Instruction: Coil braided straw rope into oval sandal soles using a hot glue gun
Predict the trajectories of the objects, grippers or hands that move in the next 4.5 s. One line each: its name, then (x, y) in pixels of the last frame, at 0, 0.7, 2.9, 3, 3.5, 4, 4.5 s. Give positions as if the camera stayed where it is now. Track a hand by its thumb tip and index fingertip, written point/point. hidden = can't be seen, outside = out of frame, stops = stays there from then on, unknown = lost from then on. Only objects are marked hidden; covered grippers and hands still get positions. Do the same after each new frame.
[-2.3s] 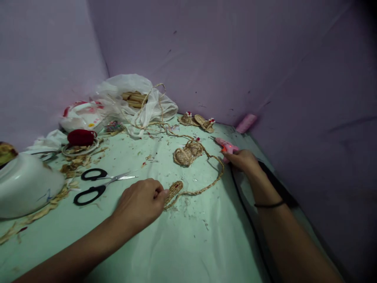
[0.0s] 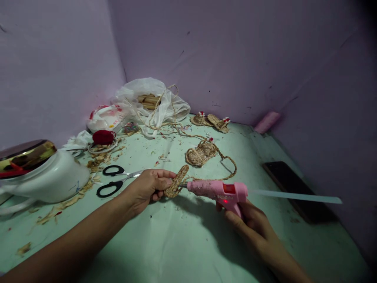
coiled straw sandal sole: (177, 181) (177, 182) (178, 187) (178, 187) (178, 191) (178, 190) (189, 202)
pink hot glue gun: (221, 192) (225, 187) (239, 170) (247, 158) (242, 144) (244, 147) (244, 147)
braided straw rope: (234, 171) (235, 168) (219, 181) (228, 178) (234, 172) (238, 173) (238, 181)
right hand: (224, 211)/(216, 210) (227, 205)/(222, 208) (239, 185)/(237, 188) (244, 171)/(244, 175) (243, 140)/(243, 140) (206, 196)/(203, 199) (200, 217)/(203, 217)

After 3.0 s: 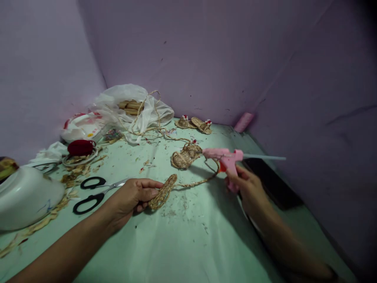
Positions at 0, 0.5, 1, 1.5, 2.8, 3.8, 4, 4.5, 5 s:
coiled straw sandal sole: (163, 193) (163, 197) (163, 196) (175, 206) (174, 213) (176, 211) stops
pink hot glue gun: (226, 157) (223, 144) (227, 146) stops
braided straw rope: (210, 178) (214, 172) (220, 172) (220, 180) (216, 182) (217, 178) (217, 177) (220, 177) (222, 177)
left hand: (162, 193)/(162, 188) (162, 197)/(162, 193) (162, 195)/(162, 194) (166, 197)/(168, 204) (160, 235)/(162, 235) (163, 228)/(161, 235) (162, 228)/(164, 231) (160, 227)/(168, 222) (170, 221)/(171, 219)
right hand: (224, 169)/(225, 173) (224, 141)/(224, 140) (191, 198)/(189, 202) (187, 220)/(190, 220) (182, 220)/(183, 227) (190, 210)/(190, 215) (191, 210)/(191, 214) (192, 211)/(184, 201) (192, 209)/(185, 202)

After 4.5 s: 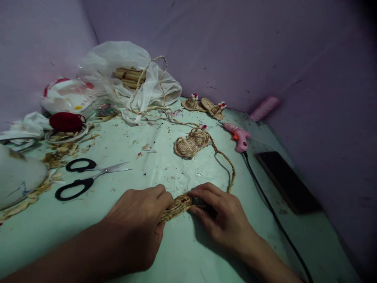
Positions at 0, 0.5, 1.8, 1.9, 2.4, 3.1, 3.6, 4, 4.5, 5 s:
coiled straw sandal sole: (177, 207) (176, 206) (171, 210) (168, 209) (174, 206) (176, 206) (177, 204) (178, 203) (172, 204) (174, 205)
braided straw rope: (233, 173) (235, 173) (236, 173) (235, 173) (237, 172) (235, 171) (233, 163) (232, 160) (230, 159) (228, 158)
left hand: (156, 223)/(165, 217) (168, 216)/(169, 213) (162, 216)/(164, 215) (162, 219)/(166, 210) (168, 213)/(172, 209) (168, 208)/(172, 215) (164, 214)/(170, 214) (167, 212)/(172, 214) (166, 213)/(167, 216) (166, 207)/(165, 212)
right hand: (194, 207)/(186, 196) (195, 205)/(187, 196) (179, 213)/(169, 208) (181, 214)/(170, 199) (189, 211)/(183, 212) (196, 214)/(190, 210) (194, 211)/(188, 208) (193, 209)/(186, 209) (187, 211)/(173, 209) (181, 203)/(172, 208)

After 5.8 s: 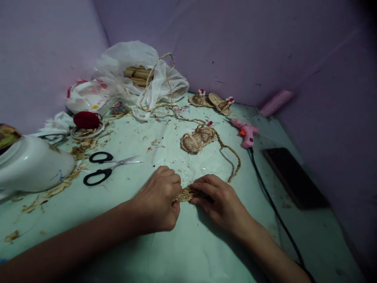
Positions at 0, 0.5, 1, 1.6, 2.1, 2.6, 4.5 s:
coiled straw sandal sole: (184, 195) (184, 194) (184, 196) (171, 198) (171, 196) (181, 195) (172, 166)
left hand: (175, 202)/(178, 203) (174, 200)/(175, 209) (173, 203)/(174, 207) (164, 202)/(168, 200) (166, 199)/(168, 199) (166, 199)/(169, 199) (163, 170)/(168, 169)
right hand: (193, 197)/(189, 188) (191, 194)/(187, 190) (188, 199)/(186, 190) (183, 199)/(176, 195) (183, 204)/(176, 197) (203, 191)/(199, 179) (247, 123)/(244, 121)

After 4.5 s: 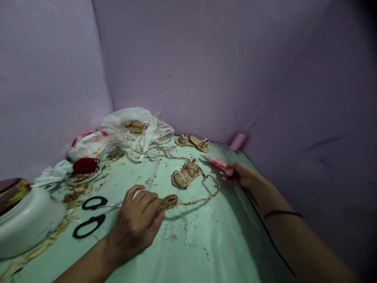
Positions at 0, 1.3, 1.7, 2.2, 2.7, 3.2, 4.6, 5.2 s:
coiled straw sandal sole: (167, 203) (171, 209) (171, 208) (172, 209) (174, 212) (176, 215) (174, 231) (176, 232)
pink hot glue gun: (223, 166) (215, 206) (216, 204) (218, 201) (217, 202) (216, 204) (221, 171) (221, 171)
left hand: (160, 208)/(165, 206) (163, 215)/(167, 211) (163, 214)/(167, 210) (163, 215)/(168, 211) (164, 218)/(170, 214) (165, 219)/(171, 216) (168, 233)/(174, 229) (170, 232)/(176, 232)
right hand: (222, 159)/(220, 157) (225, 220)/(217, 219) (225, 219)/(216, 220) (225, 215)/(219, 219) (225, 217)/(219, 219) (225, 218)/(220, 220) (202, 214)/(201, 205) (195, 234)/(195, 236)

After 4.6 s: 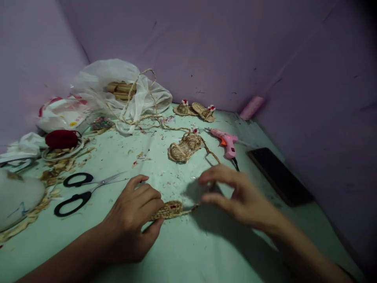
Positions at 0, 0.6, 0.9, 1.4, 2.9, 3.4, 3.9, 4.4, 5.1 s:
coiled straw sandal sole: (167, 210) (169, 210) (171, 210) (175, 212) (174, 208) stops
braided straw rope: (216, 159) (222, 167) (224, 165) (216, 161) (207, 173) (214, 176) (213, 175) stops
left hand: (160, 212)/(167, 208) (163, 210)/(170, 210) (163, 211)/(171, 211) (165, 210)/(173, 213) (165, 207)/(163, 210) (164, 207)/(162, 210) (166, 208)/(162, 213) (166, 208)/(162, 215) (168, 221)/(168, 212)
right hand: (201, 191)/(201, 182) (192, 210)/(192, 212) (194, 200)/(187, 202) (192, 197)/(188, 202) (179, 222)/(187, 222) (185, 221)/(191, 222) (182, 215)/(186, 215) (180, 211)/(185, 212) (181, 217)/(185, 216)

